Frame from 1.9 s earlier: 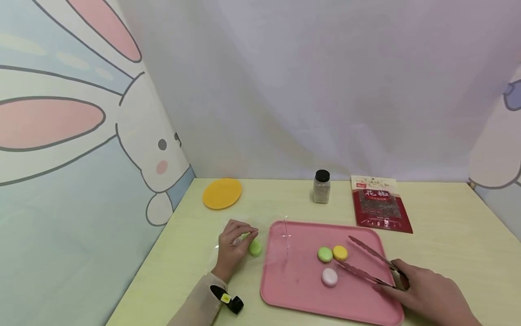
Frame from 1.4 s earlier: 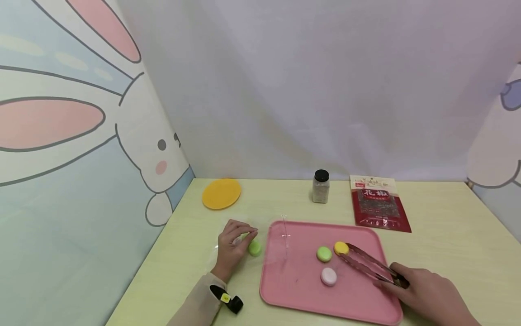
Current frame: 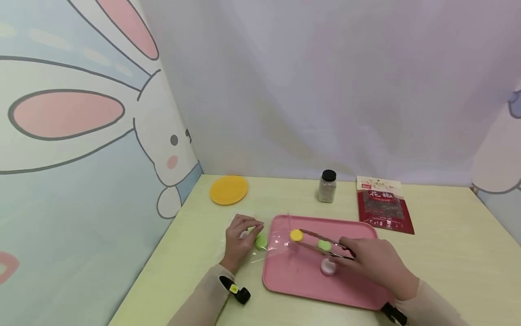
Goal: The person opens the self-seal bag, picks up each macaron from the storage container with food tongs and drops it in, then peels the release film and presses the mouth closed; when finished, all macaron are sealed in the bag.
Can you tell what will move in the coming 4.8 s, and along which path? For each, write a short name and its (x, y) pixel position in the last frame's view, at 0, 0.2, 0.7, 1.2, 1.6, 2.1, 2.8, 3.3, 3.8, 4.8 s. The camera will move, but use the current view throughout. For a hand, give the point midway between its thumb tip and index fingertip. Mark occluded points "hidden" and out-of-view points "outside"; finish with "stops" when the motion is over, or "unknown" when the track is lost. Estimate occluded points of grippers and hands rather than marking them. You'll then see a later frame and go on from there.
metal food tongs with black handles: (333, 248) (325, 245) (317, 246) (306, 240) (297, 235) (363, 256) (372, 274) (367, 280) (374, 274) (379, 269)
yellow macaron: (296, 235) (287, 234) (288, 240) (274, 232) (268, 229) stops
pale pink macaron: (328, 266) (328, 266) (328, 266) (328, 266) (328, 266) (328, 266) (328, 266) (331, 262) (338, 255) (346, 248)
right hand: (343, 263) (330, 259) (324, 260) (311, 253) (303, 249) (364, 269) (376, 282) (371, 293) (379, 286) (387, 279)

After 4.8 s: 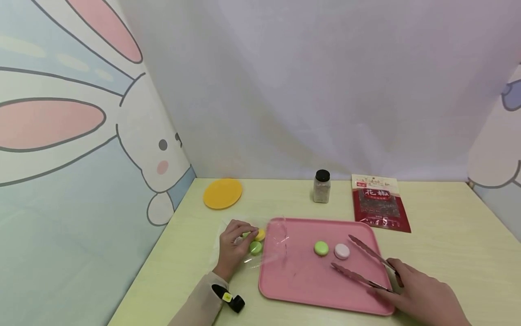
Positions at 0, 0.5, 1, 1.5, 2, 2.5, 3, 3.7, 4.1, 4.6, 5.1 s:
metal food tongs with black handles: (375, 272) (376, 272) (376, 271) (377, 268) (367, 260) (302, 243) (280, 238) (281, 239) (289, 239) (331, 233) (373, 259)
pale pink macaron: (342, 251) (342, 251) (343, 248) (343, 243) (332, 236) (274, 231) (253, 229) hidden hidden hidden hidden
right hand: (383, 281) (383, 287) (386, 291) (385, 287) (375, 281) (311, 260) (286, 253) (288, 254) (296, 256) (335, 247) (377, 270)

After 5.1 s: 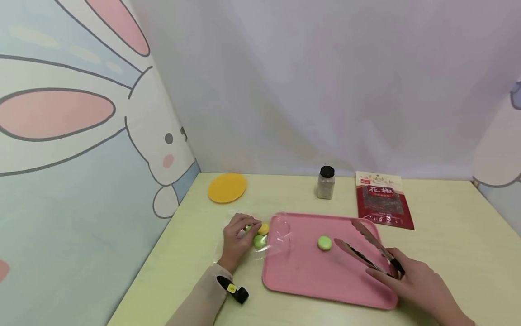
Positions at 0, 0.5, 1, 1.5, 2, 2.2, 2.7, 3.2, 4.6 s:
metal food tongs with black handles: (376, 255) (373, 261) (374, 264) (370, 266) (370, 263) (366, 264) stops
right hand: (380, 266) (379, 268) (381, 273) (379, 277) (378, 272) (374, 276) (373, 277) (373, 277) (379, 289)

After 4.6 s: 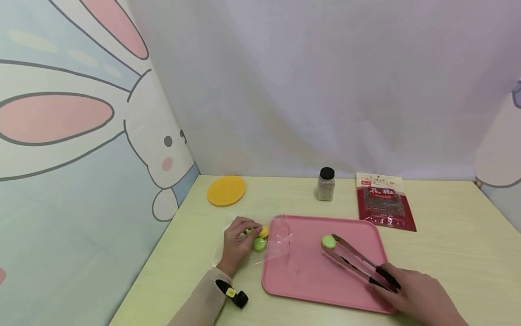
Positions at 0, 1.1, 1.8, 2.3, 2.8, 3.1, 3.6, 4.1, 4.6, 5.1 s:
metal food tongs with black handles: (369, 269) (363, 261) (299, 241) (288, 245) (310, 244) (365, 245) (453, 277) (452, 288) stops
green macaron: (329, 242) (324, 232) (267, 229) (256, 236) hidden hidden hidden hidden (250, 235) (250, 235)
left hand: (260, 231) (258, 230) (258, 229) (259, 231) (260, 231) (260, 231) (260, 230) (260, 226) (269, 208) (285, 215)
right hand: (381, 292) (374, 282) (313, 256) (300, 259) (324, 259) (375, 260) (458, 304) unknown

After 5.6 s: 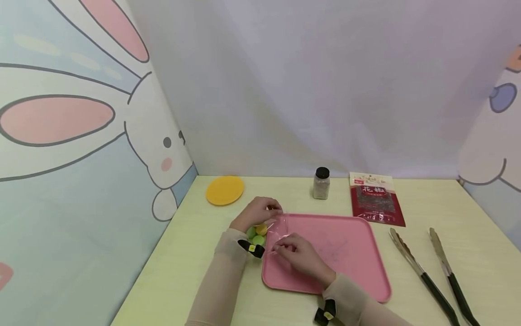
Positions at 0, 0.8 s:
clear self-seal plastic bag: (265, 232) (259, 213)
left hand: (281, 214) (233, 189)
right hand: (274, 252) (289, 217)

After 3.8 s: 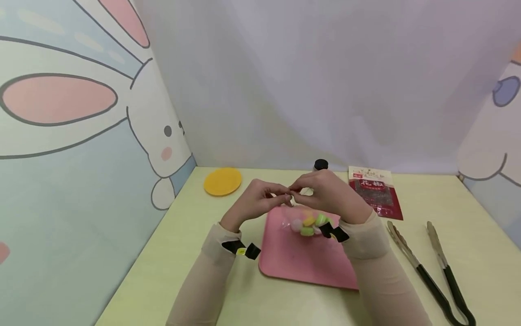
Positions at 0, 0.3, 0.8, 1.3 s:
right hand: (292, 198) (292, 198) (293, 192) (299, 180)

